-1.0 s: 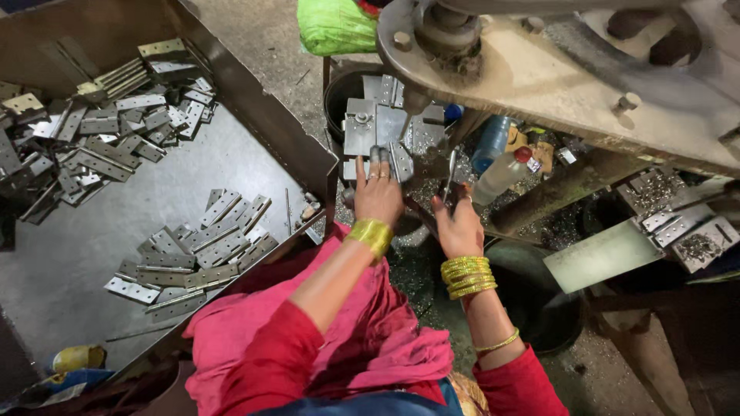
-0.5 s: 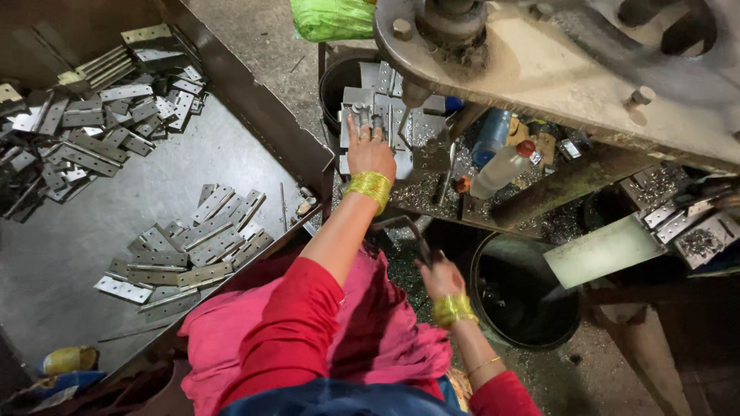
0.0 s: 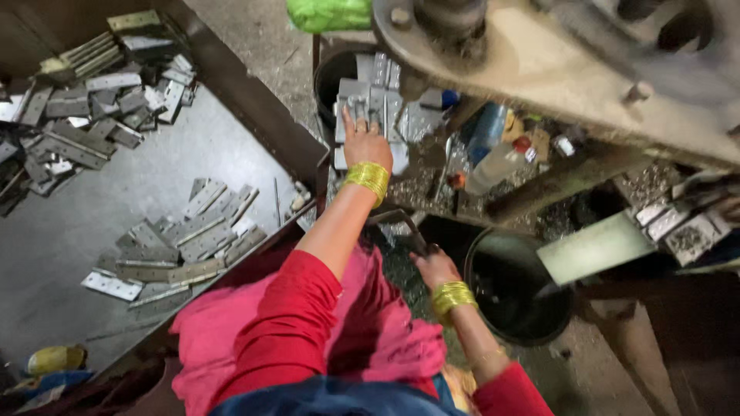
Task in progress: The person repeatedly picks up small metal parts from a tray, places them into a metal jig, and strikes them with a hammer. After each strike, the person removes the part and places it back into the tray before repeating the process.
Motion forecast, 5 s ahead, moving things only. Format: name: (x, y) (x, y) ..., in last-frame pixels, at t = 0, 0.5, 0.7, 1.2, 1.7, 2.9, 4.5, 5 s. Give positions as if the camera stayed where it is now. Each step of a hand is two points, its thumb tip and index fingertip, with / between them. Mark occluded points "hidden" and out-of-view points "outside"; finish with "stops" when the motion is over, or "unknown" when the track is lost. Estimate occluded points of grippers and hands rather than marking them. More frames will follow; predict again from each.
steel hinge with holes: hidden hidden hidden hidden (386, 158) (374, 123) (376, 105) (377, 74)
bent metal lever handle: (414, 235) (418, 226) (412, 235) (413, 202) (412, 210) (411, 234) (411, 234) (427, 199)
left hand: (385, 141)/(378, 130) (382, 130)/(377, 120) (389, 124)/(383, 111) (401, 161)/(411, 144) (385, 175)/(377, 166) (386, 149)/(382, 139) (384, 142)/(379, 129) (332, 243)/(328, 225)
right hand: (408, 250)/(422, 249) (412, 252)/(422, 250) (411, 248)/(428, 245) (426, 201)/(438, 195) (414, 220)/(426, 211) (412, 248)/(424, 247) (411, 251)/(422, 244) unknown

